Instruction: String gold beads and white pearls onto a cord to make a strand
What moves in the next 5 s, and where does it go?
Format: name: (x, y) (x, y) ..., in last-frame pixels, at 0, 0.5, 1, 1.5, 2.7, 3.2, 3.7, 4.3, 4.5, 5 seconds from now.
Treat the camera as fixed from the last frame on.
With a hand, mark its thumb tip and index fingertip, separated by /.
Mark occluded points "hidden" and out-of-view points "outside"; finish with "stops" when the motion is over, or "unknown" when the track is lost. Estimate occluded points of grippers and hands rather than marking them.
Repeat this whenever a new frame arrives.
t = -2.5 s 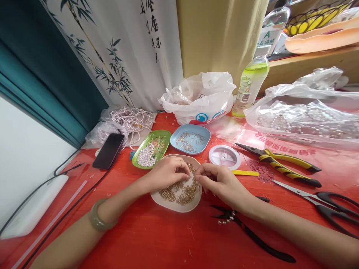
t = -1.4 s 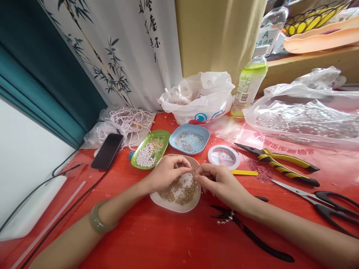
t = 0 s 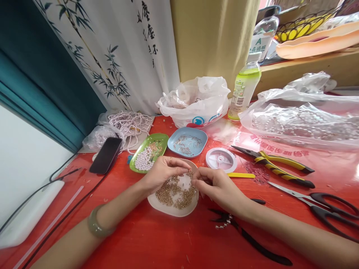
pearl and gold bead strand: (227, 223) (227, 223) (227, 223) (227, 223) (227, 222) (224, 218) (221, 215) (223, 218) (225, 221) (226, 223)
left hand: (189, 171)/(190, 170) (189, 173)/(191, 170) (190, 173)/(192, 170) (190, 173)/(192, 170) (191, 173)/(192, 170) (187, 165)/(189, 162) (185, 169)/(190, 169) stops
right hand: (195, 182)/(196, 190) (195, 182)/(197, 189) (195, 182)/(197, 189) (196, 183)/(197, 190) (196, 182)/(197, 189) (194, 175)/(195, 183) (194, 171)/(196, 179) (193, 175)/(195, 183) (191, 181)/(194, 189) (192, 183)/(195, 191)

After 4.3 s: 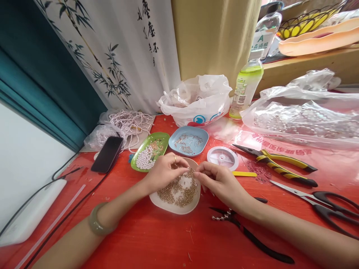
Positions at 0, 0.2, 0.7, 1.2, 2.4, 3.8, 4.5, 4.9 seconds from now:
right hand: (195, 173)/(196, 182) (193, 179)/(196, 188) (194, 182)/(196, 190) (195, 182)/(196, 189) (196, 183)/(198, 190) (201, 186)/(201, 191) (191, 180)/(194, 187) (192, 179)/(194, 179)

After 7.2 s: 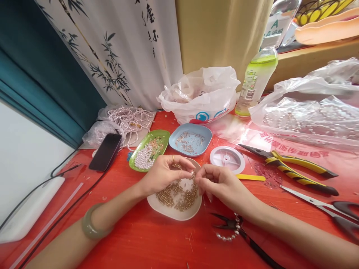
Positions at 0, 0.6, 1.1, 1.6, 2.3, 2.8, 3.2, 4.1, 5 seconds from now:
pearl and gold bead strand: (236, 232) (235, 230) (233, 224) (236, 217) (239, 219) (240, 222) (239, 222) (239, 222) (237, 226)
right hand: (196, 181)/(197, 185) (193, 178)/(195, 187) (192, 173)/(195, 182) (192, 175)/(194, 183) (200, 180)/(202, 185) (202, 182)/(202, 186) (202, 182)/(202, 187) (203, 184)/(202, 187) (195, 175)/(198, 185)

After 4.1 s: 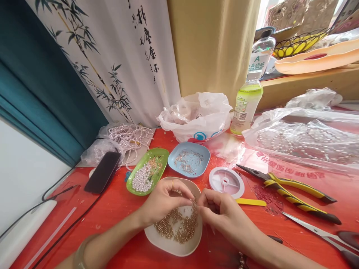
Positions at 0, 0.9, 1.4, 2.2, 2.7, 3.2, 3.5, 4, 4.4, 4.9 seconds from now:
pearl and gold bead strand: (241, 260) (239, 265) outside outside (209, 263) (203, 252) (191, 244) (170, 208) (169, 205) (162, 215)
left hand: (194, 202)/(194, 200) (194, 203)/(193, 200) (192, 200)/(190, 203) (175, 197)/(173, 197) (202, 246)/(209, 224) (200, 245)/(193, 233) (167, 193)/(162, 190) (149, 165)/(146, 164) stops
right hand: (202, 211)/(201, 216) (193, 202)/(197, 213) (192, 210)/(192, 219) (180, 255)/(185, 256) (201, 238)/(195, 231) (214, 221)/(194, 210) (197, 260)/(182, 250) (196, 262)/(183, 251) (196, 252)/(187, 248) (181, 262)/(186, 261)

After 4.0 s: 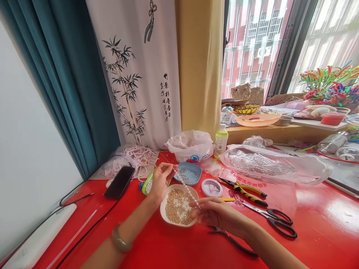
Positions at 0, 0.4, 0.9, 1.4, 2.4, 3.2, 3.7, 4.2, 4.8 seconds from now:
pearl and gold bead strand: (186, 187) (184, 187) (180, 193) (179, 192) (185, 194) (186, 189) (185, 193) (187, 195) (192, 197)
left hand: (174, 166)/(170, 167) (173, 167)/(169, 167) (171, 168)/(168, 169) (170, 169)/(168, 168) (180, 175)/(180, 177) (178, 172)/(177, 174) (178, 176)/(178, 178) (180, 176)/(180, 180) (188, 184)/(192, 187)
right hand: (199, 205)/(192, 206) (199, 204)/(194, 206) (193, 205)/(194, 214) (195, 198)/(198, 212) (200, 196)/(199, 208) (200, 192)/(200, 202) (199, 193)/(203, 205) stops

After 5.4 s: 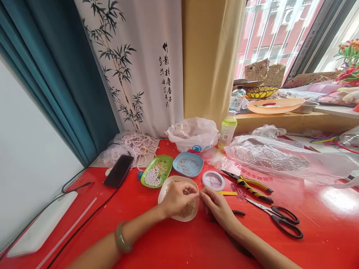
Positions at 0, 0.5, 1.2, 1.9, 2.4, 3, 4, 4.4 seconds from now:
right hand: (200, 192)/(202, 202) (200, 197)/(202, 203) (202, 199)/(203, 205) (203, 201)/(204, 207) (201, 198)/(202, 205) (200, 195)/(197, 193) (201, 194)/(198, 196) (202, 194)/(198, 196)

